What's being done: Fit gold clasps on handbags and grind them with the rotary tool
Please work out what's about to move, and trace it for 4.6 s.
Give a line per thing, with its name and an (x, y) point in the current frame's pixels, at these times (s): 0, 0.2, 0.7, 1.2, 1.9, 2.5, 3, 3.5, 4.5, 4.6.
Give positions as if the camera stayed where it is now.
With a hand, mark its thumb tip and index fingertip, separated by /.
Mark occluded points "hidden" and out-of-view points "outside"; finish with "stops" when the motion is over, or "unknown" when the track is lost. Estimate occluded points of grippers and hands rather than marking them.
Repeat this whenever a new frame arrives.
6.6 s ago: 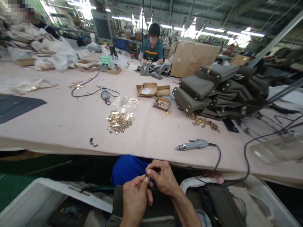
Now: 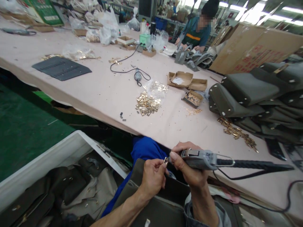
grey corded rotary tool: (198, 160) (190, 161) (251, 169) (230, 165) (230, 165) (231, 165) (238, 170) (210, 173) (191, 161) (189, 159)
olive green handbag: (159, 205) (161, 195) (164, 190) (168, 184) (168, 184) (167, 185) (160, 207) (152, 212) (152, 217) (154, 215)
left hand: (168, 161)/(167, 173) (170, 163)/(165, 178) (170, 163)/(169, 169) (172, 160)/(170, 166) (172, 161)/(170, 165) (172, 161)/(170, 166) (170, 162)/(171, 167) (166, 163)/(167, 165) (164, 165)/(169, 170) (165, 166)/(169, 171)
right hand: (170, 156)/(173, 153) (169, 161)/(171, 160) (263, 162)/(262, 165) (237, 156)/(238, 161) (236, 156)/(238, 161) (236, 157)/(238, 161) (239, 159)/(243, 162) (196, 161)/(201, 160) unknown

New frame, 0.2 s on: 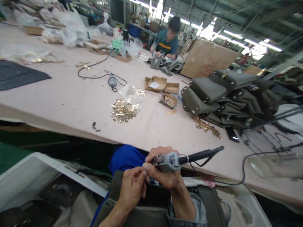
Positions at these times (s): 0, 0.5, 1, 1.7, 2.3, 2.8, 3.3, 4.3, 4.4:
grey corded rotary tool: (167, 161) (217, 156) (205, 156) (205, 156) (206, 157) (207, 160) (185, 169) (168, 161) (166, 160)
olive green handbag: (142, 205) (146, 197) (150, 190) (150, 190) (150, 191) (143, 217) (135, 226) outside outside
gold clasp: (148, 166) (149, 166) (150, 162) (150, 162) (150, 162) (148, 165) (146, 167) (145, 170) (145, 172)
left hand: (150, 167)/(147, 184) (151, 167)/(151, 174) (153, 164)/(152, 170) (153, 165)/(152, 170) (153, 165)/(152, 170) (150, 166)/(153, 171) (147, 169)/(149, 170) (146, 172)/(151, 175) (147, 172)/(152, 176)
right hand: (144, 167)/(147, 166) (222, 150)/(223, 152) (208, 147)/(210, 151) (208, 148)/(210, 152) (208, 148)/(210, 152) (206, 151)/(209, 153) (170, 161)/(174, 159) unknown

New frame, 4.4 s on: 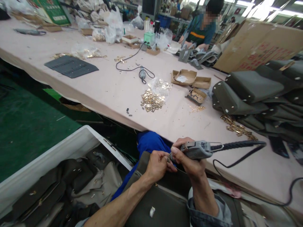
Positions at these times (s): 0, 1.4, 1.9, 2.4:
grey corded rotary tool: (194, 150) (232, 147) stops
olive green handbag: (161, 199) (169, 195) (202, 220) hidden
right hand: (173, 149)/(176, 147) (227, 164)/(226, 160) (217, 223)/(205, 208) unknown

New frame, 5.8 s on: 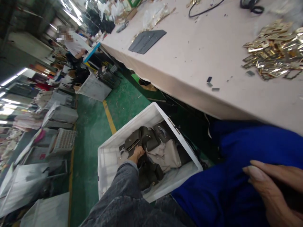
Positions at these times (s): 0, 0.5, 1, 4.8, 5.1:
olive green handbag: hidden (139, 142) (141, 153) hidden hidden

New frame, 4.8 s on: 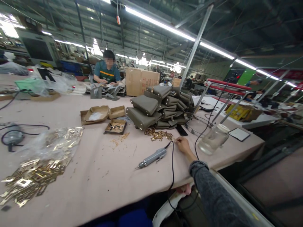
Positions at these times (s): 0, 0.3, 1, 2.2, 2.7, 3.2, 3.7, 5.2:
gold clasp: (174, 141) (181, 161) outside outside outside outside outside outside
right hand: (174, 138)/(176, 140) (182, 165)/(181, 159) outside outside outside outside outside outside

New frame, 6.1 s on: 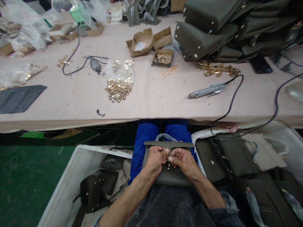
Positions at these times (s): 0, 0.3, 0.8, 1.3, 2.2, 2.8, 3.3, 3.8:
gold clasp: (169, 155) (169, 155) (169, 155) (169, 154) (169, 154) (170, 154) (169, 155) (168, 142)
left hand: (171, 149)/(169, 154) (171, 149)/(168, 154) (172, 149)/(168, 154) (172, 149)/(167, 153) (171, 150)/(165, 150) (172, 149)/(168, 154) (172, 146)/(168, 152) (167, 145)/(167, 144)
right hand: (168, 159)/(171, 157) (168, 159)/(171, 155) (169, 158)/(171, 158) (169, 157)/(173, 157) (169, 156)/(169, 160) (169, 156)/(171, 161) (172, 159)/(168, 153) (170, 139)/(169, 143)

